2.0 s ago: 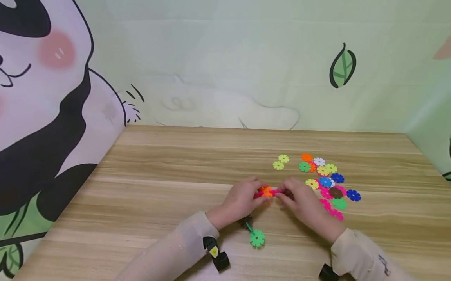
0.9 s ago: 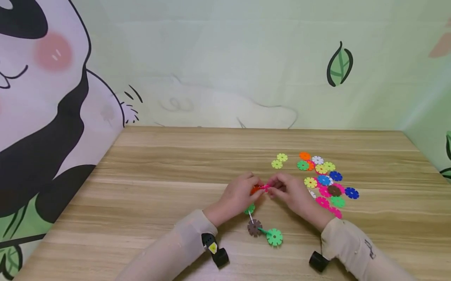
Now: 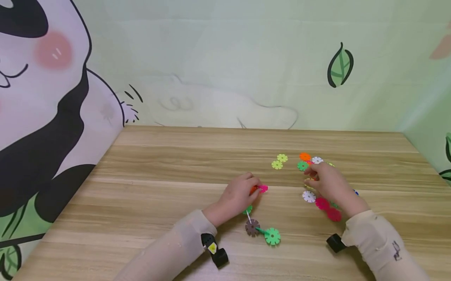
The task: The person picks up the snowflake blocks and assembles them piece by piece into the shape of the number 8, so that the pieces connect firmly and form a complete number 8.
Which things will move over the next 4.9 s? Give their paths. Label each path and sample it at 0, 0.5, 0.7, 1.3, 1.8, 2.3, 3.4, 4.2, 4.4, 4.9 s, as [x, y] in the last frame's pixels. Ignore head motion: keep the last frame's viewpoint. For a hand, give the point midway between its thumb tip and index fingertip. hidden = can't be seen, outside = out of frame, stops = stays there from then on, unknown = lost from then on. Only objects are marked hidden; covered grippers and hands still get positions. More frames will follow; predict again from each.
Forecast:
chain of interlocked snowflake blocks: [249, 216] [249, 217] [249, 217] [248, 217] [249, 218] [250, 219] [245, 225] [242, 221] stops
pink snowflake block: [264, 189] [263, 189] [264, 189] [265, 189] [266, 190] [268, 191] [261, 194] [254, 187] stops
yellow snowflake block: [309, 184] [309, 182] [309, 182] [293, 184] [278, 190] [277, 190] [268, 192] [262, 186] stops
left hand: [256, 185] [256, 186] [256, 186] [256, 185] [259, 186] [261, 188] [265, 187] [257, 183] stops
right hand: [295, 177] [299, 179] [300, 178] [285, 181] [272, 184] [272, 183] [265, 183] [293, 188] [297, 192] [298, 191]

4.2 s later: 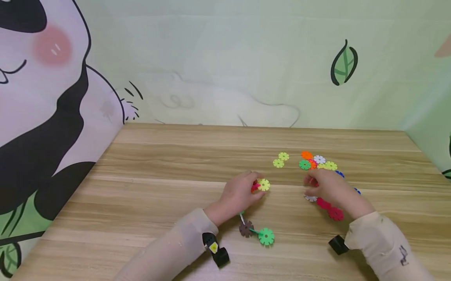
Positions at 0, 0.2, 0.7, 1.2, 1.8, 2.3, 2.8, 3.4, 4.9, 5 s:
chain of interlocked snowflake blocks: [243, 219] [243, 219] [240, 220] [240, 220] [239, 221] [239, 223] [252, 220] [251, 224] stops
yellow snowflake block: [264, 185] [264, 185] [264, 186] [263, 185] [263, 186] [262, 187] [260, 186] [254, 187] stops
white snowflake block: [311, 197] [309, 194] [310, 193] [294, 185] [274, 188] [271, 188] [270, 185] [265, 187] stops
right hand: [295, 187] [299, 191] [300, 190] [288, 182] [271, 187] [266, 188] [265, 183] [262, 184] [315, 177] [314, 177]

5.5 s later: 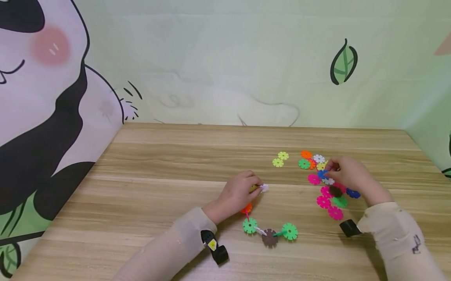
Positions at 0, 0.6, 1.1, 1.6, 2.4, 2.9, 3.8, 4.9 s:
white snowflake block: [264, 187] [263, 187] [265, 187] [266, 186] [261, 186] [258, 188] [255, 188] [254, 187]
light blue snowflake block: [323, 174] [286, 180] [275, 185] [273, 185] [269, 186] [265, 187] [261, 187] [260, 186]
pink snowflake block: [314, 179] [314, 179] [314, 179] [314, 179] [314, 179] [314, 179] [313, 178] [291, 173]
right hand: [314, 172] [279, 174] [270, 179] [267, 180] [263, 179] [263, 180] [303, 177] [285, 174]

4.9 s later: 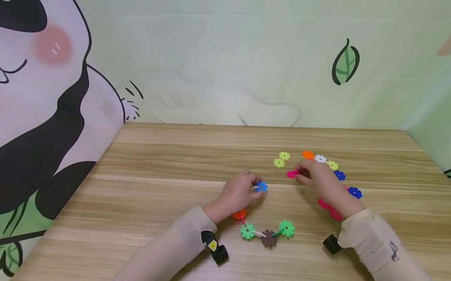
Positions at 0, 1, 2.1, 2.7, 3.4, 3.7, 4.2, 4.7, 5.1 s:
pink snowflake block: [292, 173] [272, 187] [270, 185] [268, 185] stops
right hand: [286, 174] [269, 186] [265, 184] [265, 184] [279, 169] [275, 162] stops

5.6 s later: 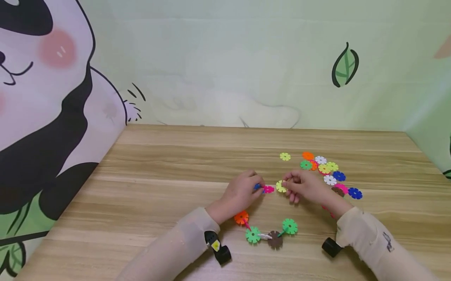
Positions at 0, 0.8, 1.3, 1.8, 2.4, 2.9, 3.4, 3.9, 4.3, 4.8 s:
chain of interlocked snowflake blocks: [253, 235] [253, 235] [253, 236] [254, 237] [256, 239] [258, 239] stops
pink snowflake block: [268, 189] [268, 189] [269, 189] [268, 189] [266, 189] [262, 188] [258, 190] stops
yellow snowflake block: [281, 186] [279, 190] [279, 190] [275, 189] [273, 190] [270, 188] [268, 189] stops
right hand: [275, 181] [272, 185] [273, 184] [270, 185] [268, 184] [266, 180] [269, 178] [294, 163] [298, 163] [301, 161]

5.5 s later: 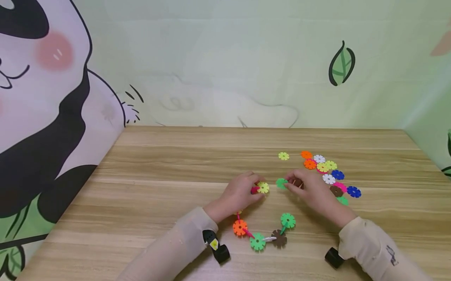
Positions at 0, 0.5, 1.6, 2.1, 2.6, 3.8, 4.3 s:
chain of interlocked snowflake blocks: [258, 242] [258, 243] [261, 244] [271, 237] [273, 239] stops
pink snowflake block: [238, 216] [239, 217] [240, 219] [254, 226] [256, 230] stops
light blue snowflake block: hidden hidden hidden [251, 202] [247, 205] [244, 208] [244, 209]
green snowflake block: [282, 183] [273, 189] [271, 189] [270, 186] [267, 188] [263, 191] [263, 191]
right hand: [278, 180] [271, 189] [268, 189] [267, 183] [263, 184] [310, 179] [315, 187]

